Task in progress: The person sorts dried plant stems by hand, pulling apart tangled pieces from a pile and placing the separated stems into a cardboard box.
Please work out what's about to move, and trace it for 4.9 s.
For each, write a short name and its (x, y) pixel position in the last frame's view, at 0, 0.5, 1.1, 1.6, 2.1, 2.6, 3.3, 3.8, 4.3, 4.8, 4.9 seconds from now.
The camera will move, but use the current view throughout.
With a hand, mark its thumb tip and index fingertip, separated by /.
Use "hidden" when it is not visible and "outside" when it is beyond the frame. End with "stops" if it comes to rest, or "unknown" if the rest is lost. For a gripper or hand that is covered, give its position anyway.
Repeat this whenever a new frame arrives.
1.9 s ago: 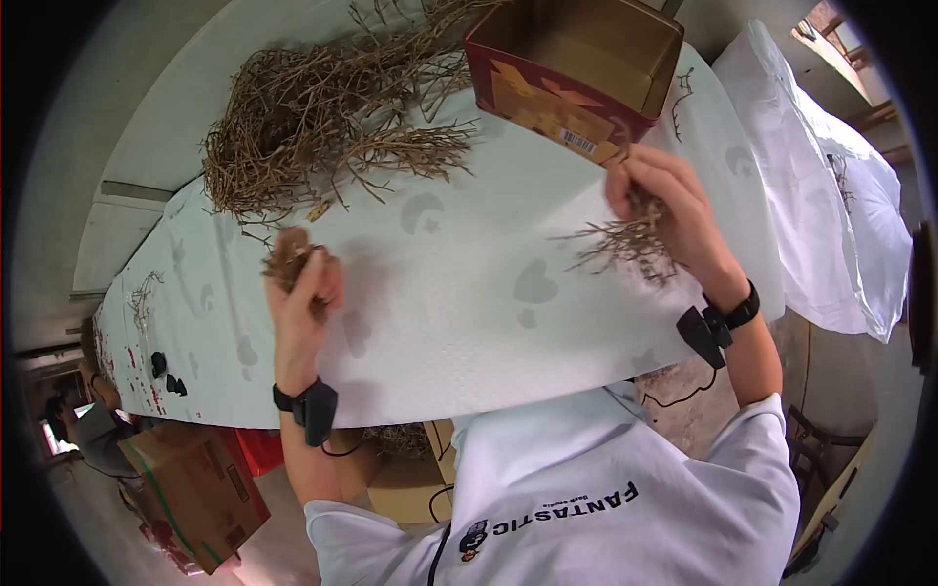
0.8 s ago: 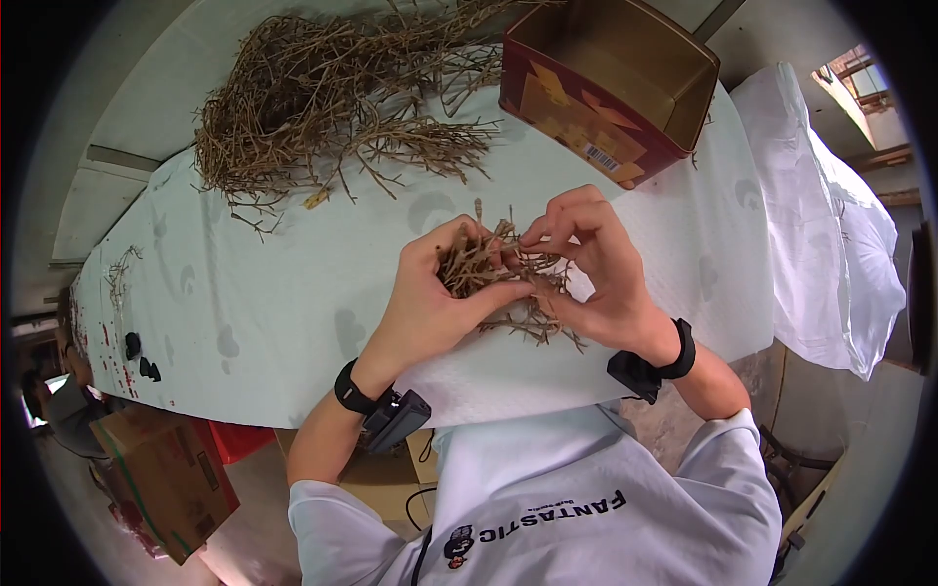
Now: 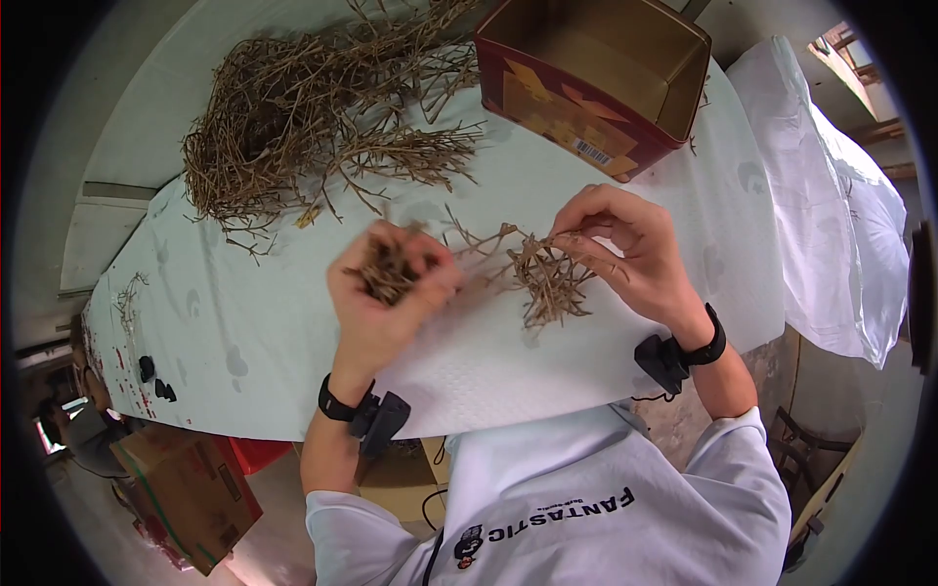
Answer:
thick bundle of short dried stems: (387, 274) (397, 250) (436, 272) (452, 288) (443, 286) (454, 307) (262, 292) (439, 266) (447, 273) (454, 280) (439, 279)
small tangle of branching dried stems: (545, 275) (555, 317) (536, 321) (541, 327) (588, 334) (612, 336) (601, 289) (540, 278) (561, 272) (566, 264) (566, 272)
left hand: (458, 270)/(415, 258) (443, 256)/(408, 246) (490, 290)/(446, 259) (495, 327)/(473, 271) (482, 311)/(468, 261) (449, 312)/(480, 272) (321, 285)/(300, 225) (492, 284)/(471, 241) (495, 287)/(481, 258) (489, 304)/(474, 274) (475, 302)/(460, 274)
right hand: (570, 251)/(560, 226) (558, 275)/(551, 269) (543, 302)/(530, 297) (553, 292)/(536, 289) (534, 337)/(541, 340) (558, 346)/(563, 341) (570, 237)/(562, 241) (538, 267)/(523, 241) (539, 266)/(536, 243) (546, 262)/(552, 252) (552, 267)/(561, 258)

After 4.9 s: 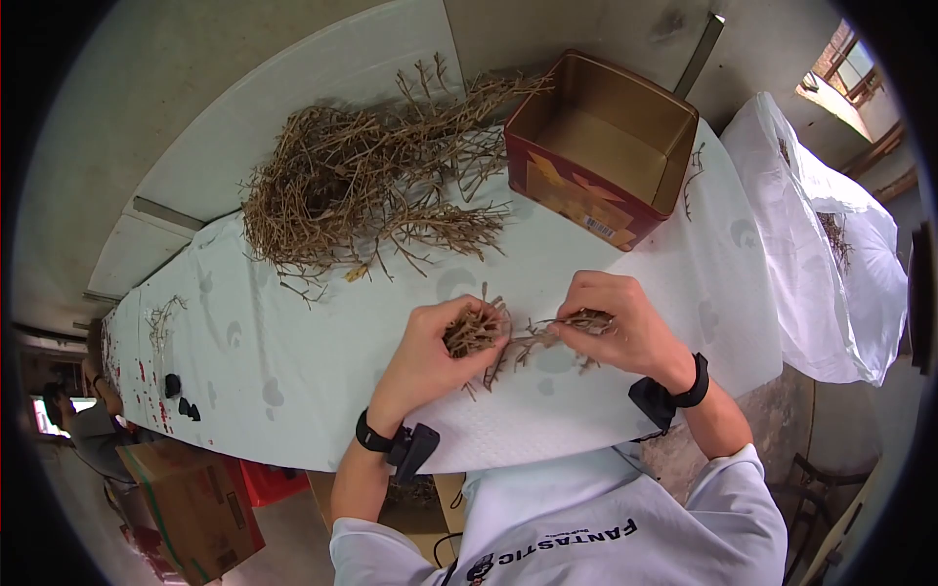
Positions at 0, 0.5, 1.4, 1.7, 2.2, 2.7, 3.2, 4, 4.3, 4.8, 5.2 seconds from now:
thick bundle of short dried stems: (472, 331) (418, 311) (418, 314) (398, 337) (492, 349) (427, 309) (471, 329) (468, 359) (466, 367) (450, 349) (407, 314)
small tangle of branching dried stems: (575, 327) (572, 312) (550, 342) (556, 329) (567, 315) (565, 322) (549, 362) (537, 338) (523, 346) (536, 325) (538, 351)
left hand: (501, 351)/(489, 328) (465, 317)/(443, 305) (477, 321)/(438, 313) (467, 333)/(425, 329) (523, 352)/(501, 345) (477, 312)/(453, 309) (523, 348)/(488, 330) (487, 350)/(470, 350) (483, 356)/(460, 354) (476, 348)/(450, 351) (466, 318)/(424, 315)
right hand: (564, 322)/(571, 315) (572, 298)/(583, 296) (548, 322)/(544, 329) (560, 293)/(555, 311) (564, 295)/(555, 295) (568, 297)/(569, 302) (558, 322)/(552, 324) (591, 311)/(567, 292) (585, 343)/(553, 333) (566, 347)/(575, 326) (557, 316)/(568, 333)

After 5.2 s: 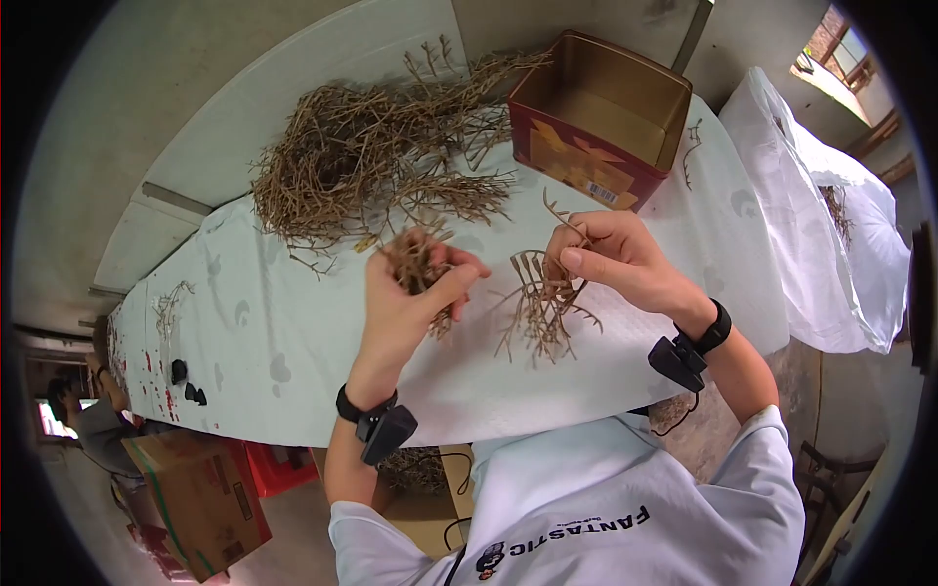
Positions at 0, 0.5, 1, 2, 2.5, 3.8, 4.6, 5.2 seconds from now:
thick bundle of short dried stems: (418, 265) (450, 270) (468, 272) (489, 293) (494, 315) (461, 256) (492, 272) (505, 291)
small tangle of branching dried stems: (547, 297) (542, 298) (535, 300) (572, 301) (576, 312) (557, 293) (558, 261) (563, 264)
left hand: (475, 268)/(434, 267) (504, 280)/(464, 269) (516, 275)/(477, 261) (529, 314)/(509, 296) (521, 340)/(510, 319) (487, 252)/(497, 231) (535, 295)/(508, 266) (524, 306)/(514, 266)
right hand: (564, 260)/(575, 280) (535, 266)/(534, 278) (531, 265)/(529, 276) (566, 327)/(590, 327) (556, 322)/(563, 334) (542, 264)/(529, 281) (526, 253)/(525, 258) (532, 261)/(535, 274)

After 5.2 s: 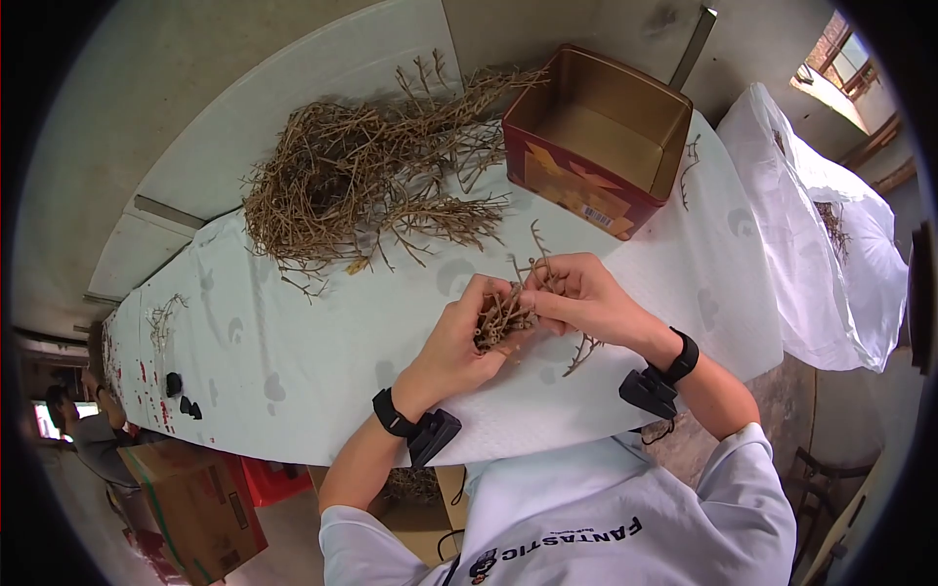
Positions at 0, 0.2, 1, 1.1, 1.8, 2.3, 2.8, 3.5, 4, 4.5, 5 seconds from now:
thick bundle of short dried stems: (498, 319) (495, 314) (438, 282) (444, 289) (441, 297) (440, 297) (451, 309) (401, 430) (379, 506) hidden hidden
small tangle of branching dried stems: (557, 293) (557, 288) (640, 263) (589, 290) (569, 284) (590, 308) (766, 424) hidden hidden hidden hidden
large tangle of branching dried stems: (448, 218) (448, 218) (448, 218) (448, 218) (448, 218) (448, 218) (448, 218) (448, 218) (448, 218) (448, 218) (407, 188)
left hand: (517, 334)/(507, 295) (521, 324)/(510, 280) (479, 281)/(465, 268) (487, 297)/(473, 284) (487, 305)/(468, 297) (480, 300)/(467, 294) (482, 305)/(472, 297) (435, 434)/(416, 418) (346, 491)/(348, 490) (333, 489)/(341, 483) (361, 231)/(358, 203)
right hand: (525, 291)/(528, 304) (529, 296)/(531, 308) (657, 175)/(635, 193) (599, 219)/(581, 225) (583, 227)/(552, 229) (657, 258)/(637, 274) (809, 413)/(796, 421) (736, 436)/(740, 426) (682, 435)/(683, 423) (593, 414)/(599, 400) (399, 227)/(390, 209)

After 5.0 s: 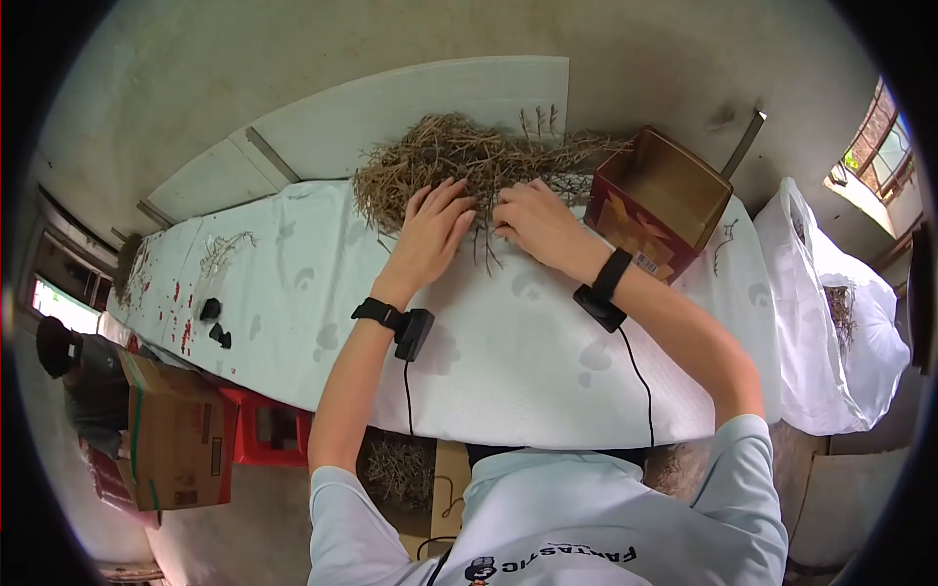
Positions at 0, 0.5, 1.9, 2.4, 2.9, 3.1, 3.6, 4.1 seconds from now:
large tangle of branching dried stems: (506, 205) (703, 99) (559, 326) (563, 311) (565, 307) (595, 310) (605, 325) (580, 337)
left hand: (470, 222)/(474, 200) (442, 216)/(448, 196) (537, 276)/(540, 273) (535, 316)/(545, 266) (507, 290)/(504, 281) (514, 274)/(512, 267) (559, 317)/(549, 311) (550, 303)/(542, 292)
right hand: (501, 228)/(498, 212) (766, 75)/(760, 66) (527, 253)/(524, 220) (588, 306)/(598, 294) (639, 328)/(660, 330) (670, 333)/(683, 338) (627, 327)/(627, 296) (579, 318)/(571, 281)

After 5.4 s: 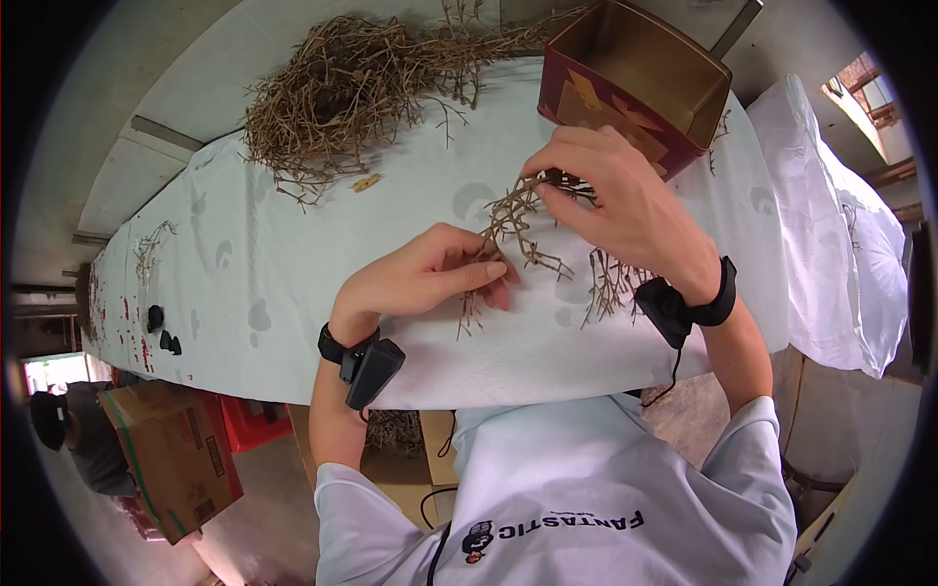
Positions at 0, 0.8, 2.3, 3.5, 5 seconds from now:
large tangle of branching dried stems: (572, 231) (590, 299) (628, 277) (684, 275) (649, 291)
thin bunch of short dried stems: hidden (491, 253) (465, 200) (346, 215) (546, 243)
left hand: (501, 268)/(508, 277) (500, 247)/(477, 255) (537, 220)/(461, 225) (382, 207)/(376, 197) (569, 251)/(559, 226)
right hand: (553, 191)/(547, 175) (540, 262)/(577, 255) (602, 197)/(586, 216) (668, 178)/(655, 198) (608, 206)/(600, 230)

